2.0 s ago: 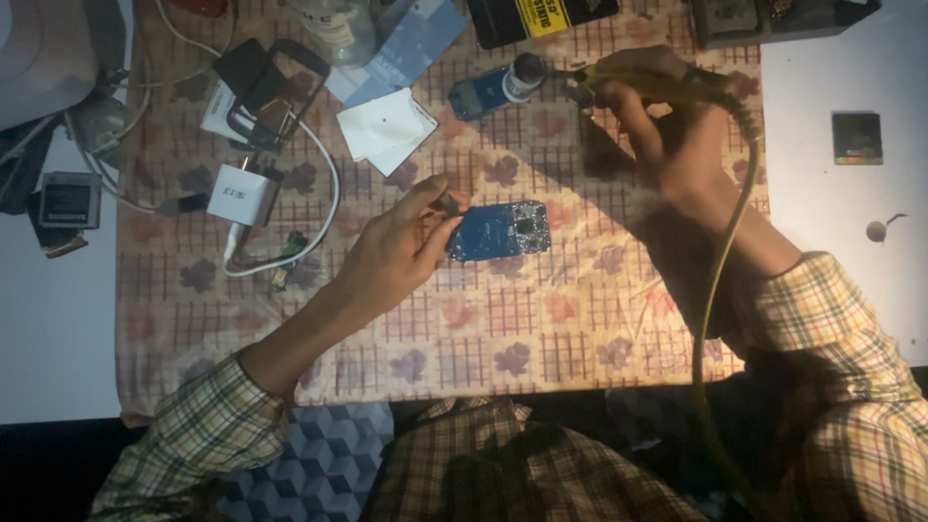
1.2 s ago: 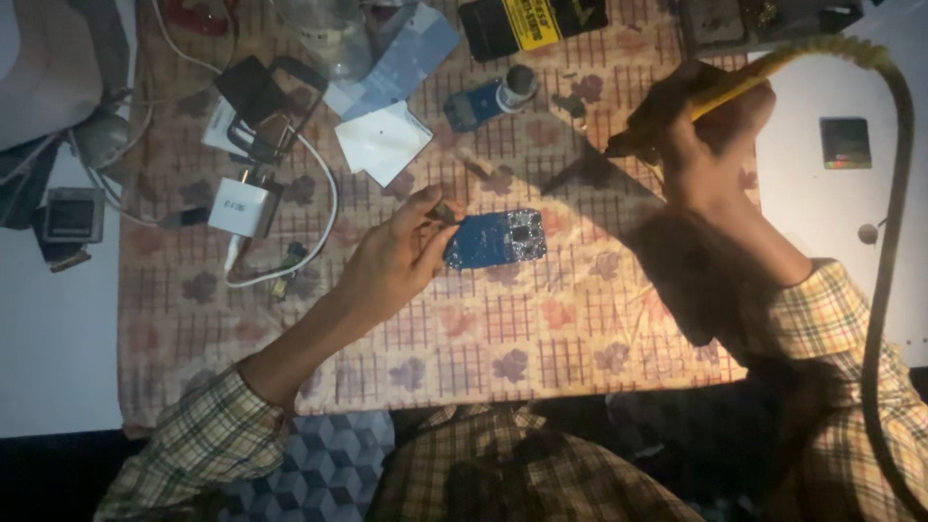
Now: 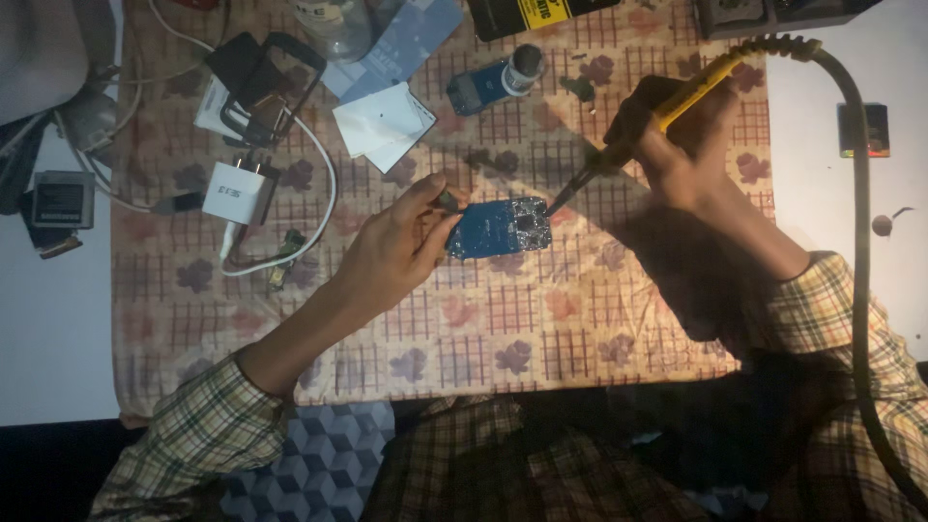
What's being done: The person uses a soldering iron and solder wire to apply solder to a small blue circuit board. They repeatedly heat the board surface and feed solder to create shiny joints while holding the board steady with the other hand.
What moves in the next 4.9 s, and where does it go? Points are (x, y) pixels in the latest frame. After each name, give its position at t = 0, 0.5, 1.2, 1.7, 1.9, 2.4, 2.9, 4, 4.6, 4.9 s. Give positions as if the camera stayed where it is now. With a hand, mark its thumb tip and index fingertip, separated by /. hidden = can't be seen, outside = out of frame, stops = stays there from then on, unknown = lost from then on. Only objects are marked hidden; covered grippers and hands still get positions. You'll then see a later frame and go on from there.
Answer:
yellow soldering iron: (661, 119) (661, 121) (655, 140) (655, 124) (654, 130) (658, 142) (646, 150) stops
right hand: (636, 117)/(642, 122) (628, 119)/(632, 125) (631, 136)/(672, 94) (614, 128)/(625, 136) (610, 150)/(630, 141) (635, 188)/(629, 148) (598, 188)/(617, 179) (614, 185)/(619, 162) (611, 178)/(630, 173) (604, 176)/(625, 172)

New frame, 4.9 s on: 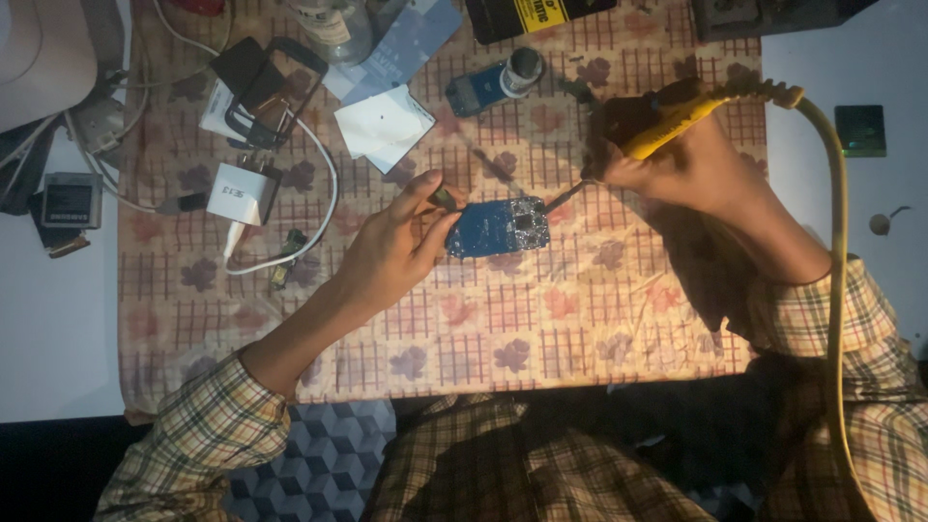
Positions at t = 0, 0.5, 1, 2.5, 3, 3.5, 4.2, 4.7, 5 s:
yellow soldering iron: (648, 142) (649, 140) (648, 140) (649, 138) (650, 138) (649, 141) (650, 140) (652, 128) (653, 111)
right hand: (604, 174)/(625, 169) (606, 171)/(625, 162) (618, 174)/(626, 165) (609, 172)/(629, 164) (611, 172)/(635, 165) (610, 171)/(623, 165) (618, 185)/(613, 164) (605, 164)/(625, 148) (630, 126)/(659, 79)

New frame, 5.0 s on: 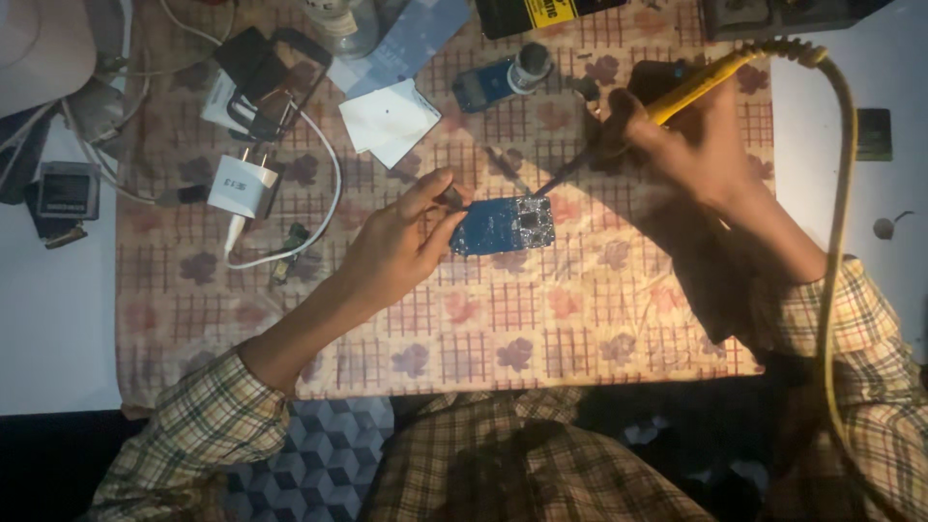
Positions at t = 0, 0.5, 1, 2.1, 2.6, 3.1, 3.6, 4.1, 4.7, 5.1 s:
right hand: (636, 125)/(666, 78) (625, 135)/(649, 92) (633, 126)/(654, 128) (641, 132)/(655, 97) (630, 134)/(645, 123) (628, 137)/(636, 121) (628, 130)/(636, 126) (627, 127)/(634, 132) (626, 125)/(628, 146) (619, 132)/(632, 149)

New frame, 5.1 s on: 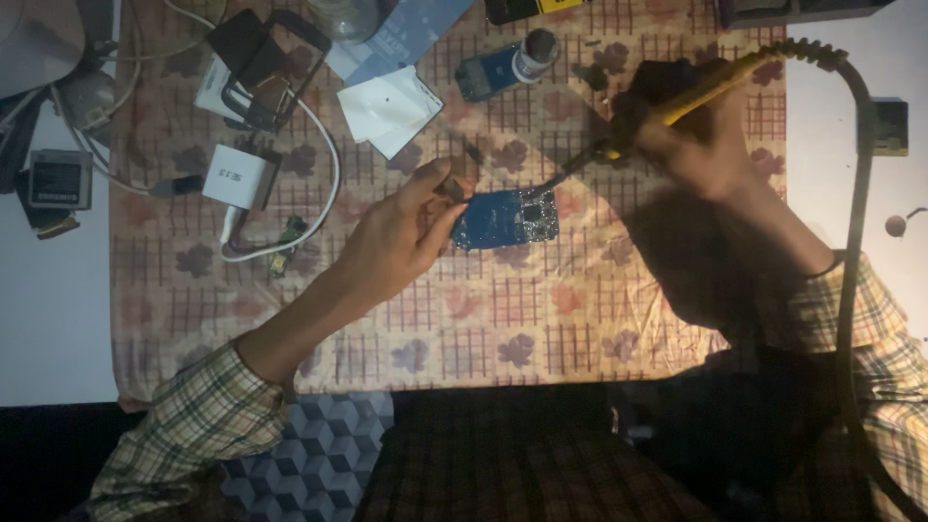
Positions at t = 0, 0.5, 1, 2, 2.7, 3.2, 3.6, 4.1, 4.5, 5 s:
yellow soldering iron: (667, 112) (663, 118) (672, 119) (668, 118) (665, 124) (665, 125) (668, 124) (706, 131) (721, 132) (730, 113)
small blue circuit board: (505, 218) (505, 219) (503, 221) (503, 221) (503, 222) (502, 221) (505, 220) (537, 233) (559, 227) (551, 213)
small yellow and black screwdriver: (451, 188) (467, 215) hidden hidden hidden (452, 194) (452, 191) (473, 222) (491, 219) (486, 223)
left hand: (459, 214)/(447, 163) (468, 223)/(499, 216) (473, 210)/(465, 155) (473, 213)/(455, 157) (472, 213)/(463, 178) (494, 251)/(484, 199) (489, 258)/(479, 144) (524, 278)/(497, 197) (510, 279)/(546, 203) (509, 240)/(542, 210)
right hand: (625, 120)/(638, 139) (627, 160)/(612, 135) (657, 146)/(637, 125) (651, 154)/(633, 133) (640, 154)/(620, 136) (639, 147)/(630, 132) (656, 156)/(638, 129) (695, 174)/(669, 150) (702, 156)/(688, 135) (702, 129)/(706, 106)

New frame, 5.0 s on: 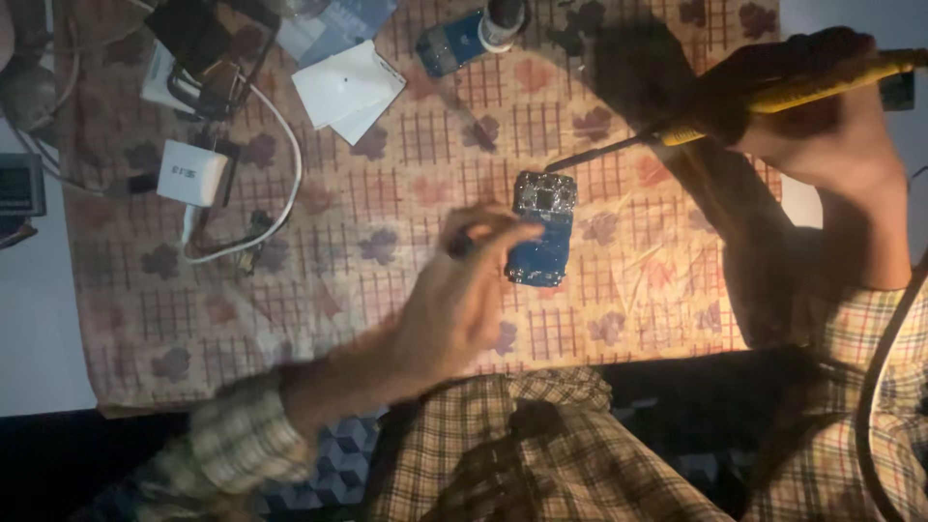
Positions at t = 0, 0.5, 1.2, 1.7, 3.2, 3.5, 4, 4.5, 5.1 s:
yellow soldering iron: (740, 109) (792, 88) (856, 76) (838, 79) (775, 98) (760, 97) (767, 103) (755, 104) (759, 113)
small blue circuit board: (542, 229) (570, 221) (604, 160) (601, 170) (582, 195) (586, 201) (589, 207) (580, 208) (569, 216)
small yellow and black screwdriver: (473, 242) (546, 242) (579, 116) (547, 122) (504, 152) (518, 145) (563, 164) (577, 168) (542, 121)
left hand: (499, 258)/(533, 227) (619, 274)/(549, 246) (578, 194)/(631, 122) (554, 157)/(578, 159) (504, 133)/(519, 124) (519, 144)/(536, 152) (583, 167)/(593, 159) (581, 184)/(599, 165) (543, 136)/(568, 118)
right hand: (707, 127)/(712, 100) (789, 61)/(782, 56) (844, 49)/(814, 81) (838, 49)/(808, 81) (777, 69)/(753, 77) (745, 92)/(735, 105) (746, 90)/(736, 104) (755, 86)/(747, 73) (749, 99)/(744, 97)

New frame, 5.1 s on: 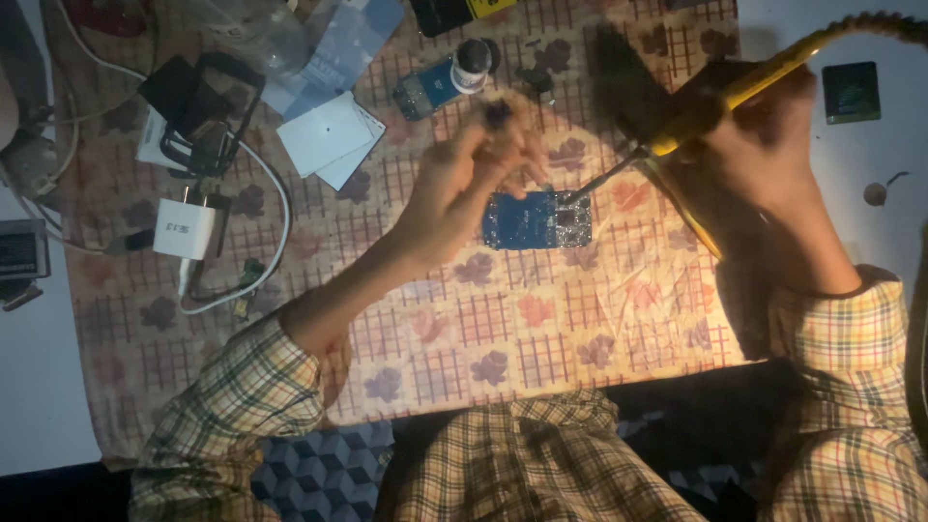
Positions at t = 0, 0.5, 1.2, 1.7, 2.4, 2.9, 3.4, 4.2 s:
small yellow and black screwdriver: (503, 133) (517, 160) (510, 141) (498, 135) (510, 140) (512, 137) (513, 135) (518, 149)
left hand: (505, 147)/(528, 129) (527, 180)/(526, 116) (522, 165)/(517, 95) (507, 156)/(500, 85) (518, 165)/(516, 92) (520, 161)/(519, 87) (521, 162)/(521, 86) (529, 173)/(525, 108)
right hand: (695, 99)/(693, 99) (699, 99)/(691, 116) (679, 109)/(685, 105) (674, 122)/(682, 110) (680, 118)/(682, 117) (678, 110)/(676, 115) (672, 118)/(681, 104) (681, 109)/(682, 108)

